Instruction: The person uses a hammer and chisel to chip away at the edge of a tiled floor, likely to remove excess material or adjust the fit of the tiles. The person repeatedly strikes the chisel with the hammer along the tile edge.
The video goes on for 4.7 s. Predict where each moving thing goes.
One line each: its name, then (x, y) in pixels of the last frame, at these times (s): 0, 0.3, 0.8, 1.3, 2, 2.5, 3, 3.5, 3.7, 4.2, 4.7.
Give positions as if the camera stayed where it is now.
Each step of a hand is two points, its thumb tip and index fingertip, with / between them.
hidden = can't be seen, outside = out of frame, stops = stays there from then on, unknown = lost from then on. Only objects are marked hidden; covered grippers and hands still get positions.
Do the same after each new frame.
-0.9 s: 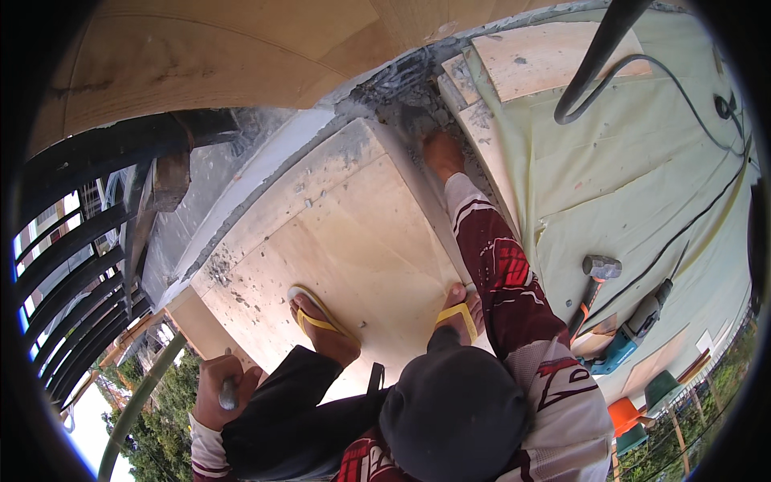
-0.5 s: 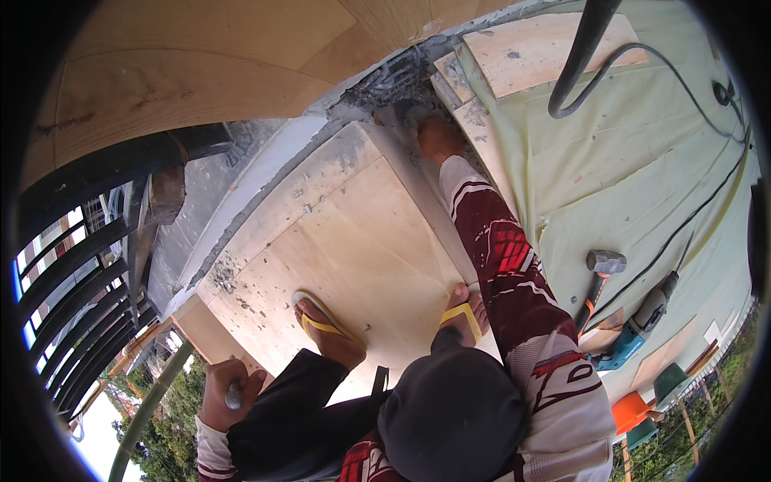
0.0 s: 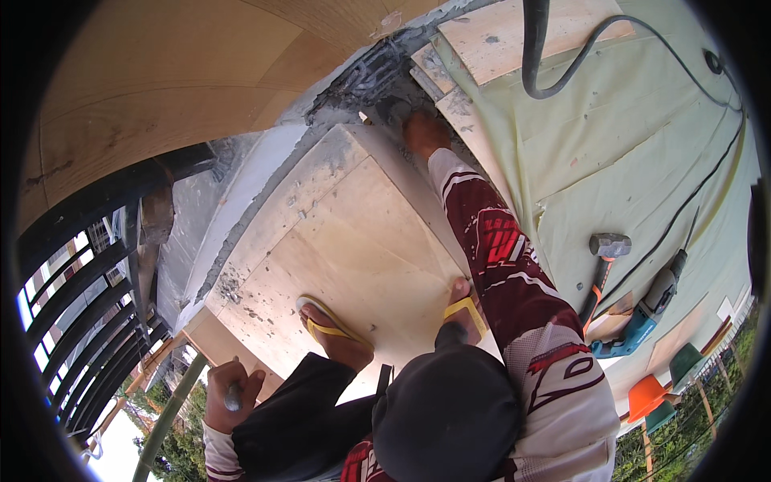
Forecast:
pointed metal trowel: (393, 112) (390, 123) (391, 125) (404, 103) (448, 141) (448, 155) (474, 173) (448, 142) (443, 167) (420, 149) (448, 156)
steel chisel: (233, 392) (233, 392) (236, 391) (240, 393) (246, 404) stops
left hand: (261, 374)/(241, 389) (259, 374)/(241, 392) (262, 375)/(243, 391) (267, 376)/(246, 391) (271, 388)/(251, 391) (269, 389)/(252, 383) (267, 386)/(247, 394) (275, 390)/(252, 397) (268, 385)/(245, 401) (269, 384)/(246, 400) (271, 391)/(252, 391)
right hand: (403, 127)/(413, 125) (407, 146)/(411, 142) (404, 137)/(412, 138) (407, 125)/(417, 124) (445, 159)/(454, 159) (462, 188)/(472, 179) (470, 194)/(478, 188) (446, 163)/(451, 164) (461, 196)/(468, 188) (434, 162)/(440, 158) (460, 180)/(471, 176)

